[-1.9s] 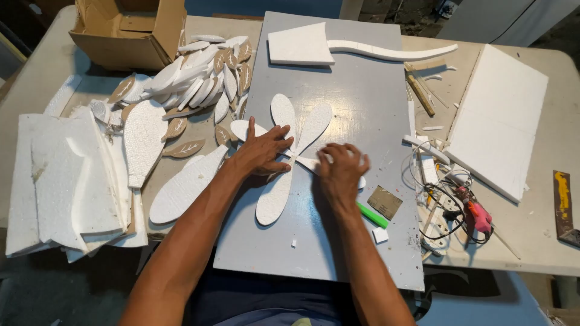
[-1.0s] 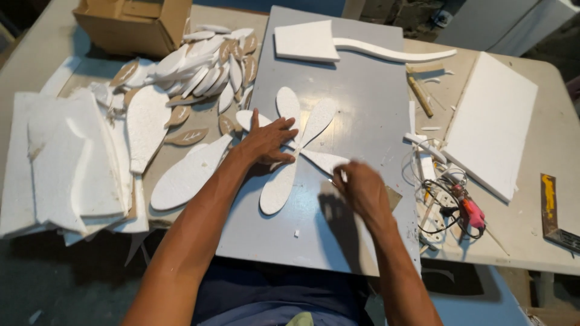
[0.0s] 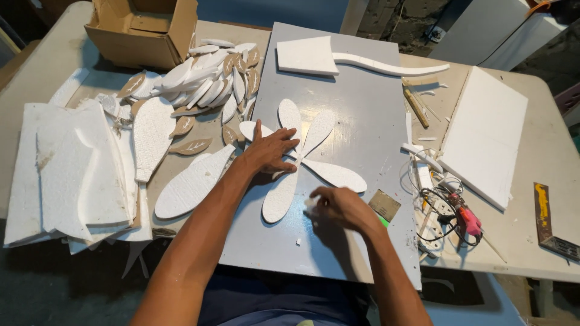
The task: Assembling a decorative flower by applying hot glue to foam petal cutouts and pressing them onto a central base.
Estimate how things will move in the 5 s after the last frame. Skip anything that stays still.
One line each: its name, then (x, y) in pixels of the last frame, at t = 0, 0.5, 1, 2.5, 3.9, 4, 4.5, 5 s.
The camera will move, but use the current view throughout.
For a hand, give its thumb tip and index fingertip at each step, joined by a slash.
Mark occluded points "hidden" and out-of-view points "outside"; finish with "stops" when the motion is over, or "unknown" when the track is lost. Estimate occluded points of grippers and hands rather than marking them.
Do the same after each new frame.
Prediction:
white foam petal: (177, 75) (177, 75) (177, 75) (177, 75) (221, 78) (263, 127) (333, 196) (333, 200)
small white foam scrap: (311, 206) (318, 223) (318, 223) hidden hidden hidden hidden hidden
left hand: (299, 168)/(300, 141) (300, 168)/(301, 142) (296, 170)/(298, 141) (233, 144)/(232, 139) (182, 69)/(189, 55) (229, 101)/(241, 90) (336, 196)/(333, 191) (333, 201)/(330, 190)
right hand: (321, 208)/(313, 202) (321, 160)/(322, 155) (476, 148)/(468, 145) (343, 213)/(339, 213) (335, 198)/(334, 194) (338, 195)/(343, 179) (381, 202)/(378, 196) (390, 210)/(393, 201)

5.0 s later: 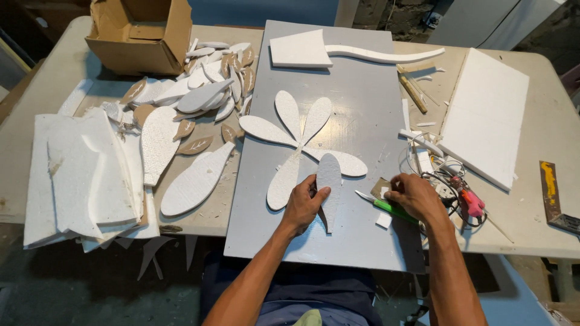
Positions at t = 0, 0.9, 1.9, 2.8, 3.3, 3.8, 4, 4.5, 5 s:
white foam petal: (329, 188) (326, 188) (329, 193) (325, 193) (338, 205) (341, 202) (340, 202) (340, 203) (351, 194)
square piece of sandpaper: (382, 188) (419, 153) (395, 174) (375, 198) (337, 154) (365, 164) (367, 167) (364, 167) (361, 167)
left hand: (330, 190)/(327, 180) (326, 186)/(326, 184) (334, 190)/(333, 191) (329, 190)/(329, 191) (339, 202)/(337, 206) (343, 202)/(340, 206) (345, 202)/(343, 206) stops
right hand: (389, 197)/(392, 188) (412, 162)/(424, 155) (404, 171)/(404, 161) (374, 205)/(371, 197) (341, 156)/(333, 155) (359, 168)/(342, 156) (377, 168)/(361, 165) (382, 173)/(367, 166) (377, 179)/(356, 162)

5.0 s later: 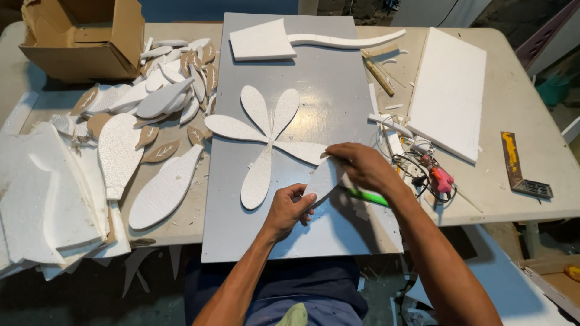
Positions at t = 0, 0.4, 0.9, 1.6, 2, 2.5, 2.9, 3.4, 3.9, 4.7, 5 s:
white foam petal: (323, 183) (325, 176) (295, 155) (324, 196) (303, 217) stops
square piece of sandpaper: (328, 155) hidden hidden (358, 203) stops
green craft knife: (364, 195) (364, 195) (364, 195) (364, 195) (365, 192) (363, 189) (370, 167) (318, 173) (316, 173) (348, 173) (315, 185)
left hand: (317, 196)/(317, 196) (318, 192)/(318, 191) (303, 175)/(304, 179) (296, 168)/(289, 158) (314, 181)/(309, 173) (312, 184)/(306, 171) (309, 183)/(306, 171) (311, 184)/(306, 172) (310, 183)/(306, 173) stops
right hand: (346, 165)/(325, 151) (369, 149)/(352, 137) (308, 201)/(309, 185) (330, 208)/(330, 201) (382, 194)/(376, 183) (384, 196)/(378, 184) (386, 185)/(383, 174) (337, 181)/(328, 169) (336, 182)/(325, 173) (371, 211)/(360, 176) (321, 202)/(321, 186)

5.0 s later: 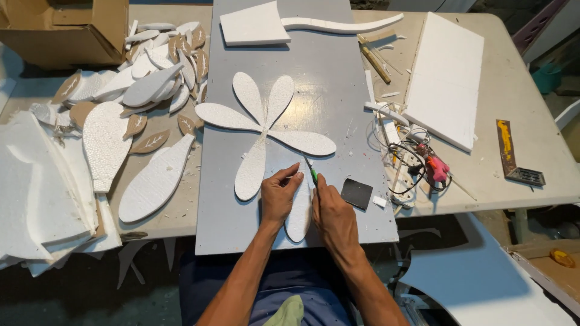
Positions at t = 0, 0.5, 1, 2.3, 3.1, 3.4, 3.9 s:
left hand: (302, 175)/(298, 163) (302, 174)/(298, 164) (302, 175)/(296, 166) (298, 175)/(293, 175) (304, 174)/(301, 161) stops
right hand: (317, 192)/(317, 176) (311, 193)/(314, 175) (321, 189)/(322, 175) (315, 184)/(315, 174) stops

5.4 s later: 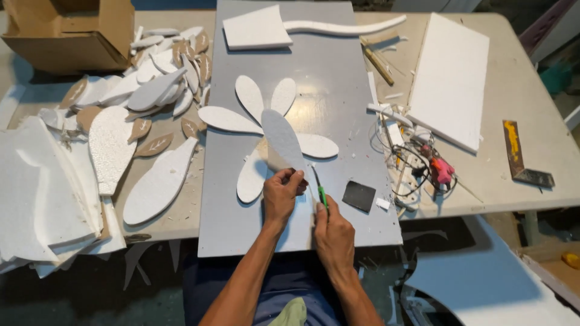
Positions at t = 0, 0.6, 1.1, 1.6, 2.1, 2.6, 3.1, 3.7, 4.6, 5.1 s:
white foam petal: (283, 143) (282, 143) (278, 141) (314, 195) (287, 167) (282, 163) (288, 174) (290, 175) (283, 163) (282, 161)
green craft knife: (322, 195) (313, 191) (312, 199) (365, 183) stops
pink hot glue gun: (440, 168) (440, 168) (440, 168) (440, 168) (440, 168) (440, 168) (440, 168) (440, 168) (440, 164) (480, 154)
left hand: (302, 171)/(303, 179) (302, 173)/(302, 177) (299, 171)/(300, 175) (290, 193)/(287, 196) (251, 136)/(259, 125) (263, 145)/(270, 135) (279, 148)/(269, 135) (282, 148)/(270, 136) (276, 136)/(276, 134) (270, 137)/(274, 137)
right hand: (321, 207)/(322, 194) (312, 206)/(315, 192) (309, 211)/(312, 201) (330, 205)/(327, 177) (281, 186)/(289, 174) (276, 180)/(283, 171) (298, 181)/(306, 169) (332, 179)/(336, 173) (448, 158)/(462, 163) (472, 154)/(470, 160)

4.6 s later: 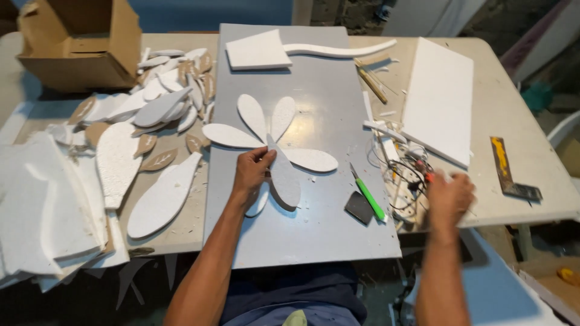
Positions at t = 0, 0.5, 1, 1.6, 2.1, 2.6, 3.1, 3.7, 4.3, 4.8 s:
white foam petal: (284, 177) (282, 175) (280, 177) (280, 176) (280, 176) (282, 177) (281, 181) (281, 177) (285, 181) (296, 173)
pink hot glue gun: (432, 178) (467, 169) (306, 121) (297, 123) (299, 123) (304, 123) (289, 120) (318, 133) (347, 139) (348, 142)
left hand: (277, 151)/(276, 149) (272, 152)/(274, 152) (273, 155)/(271, 149) (274, 156)/(270, 148) (276, 155)/(274, 147) (277, 157)/(276, 148) (279, 161)/(273, 150) (273, 156)/(270, 148) (279, 159)/(276, 155) (255, 150)/(261, 153)
right hand: (439, 172)/(453, 177) (461, 169)/(460, 175) (304, 129)/(306, 128) (295, 117)/(300, 132) (297, 117)/(304, 132) (300, 116)/(305, 132) (286, 123)/(298, 134) (326, 142)/(317, 118) (360, 146)/(350, 121) (288, 189)/(296, 173)

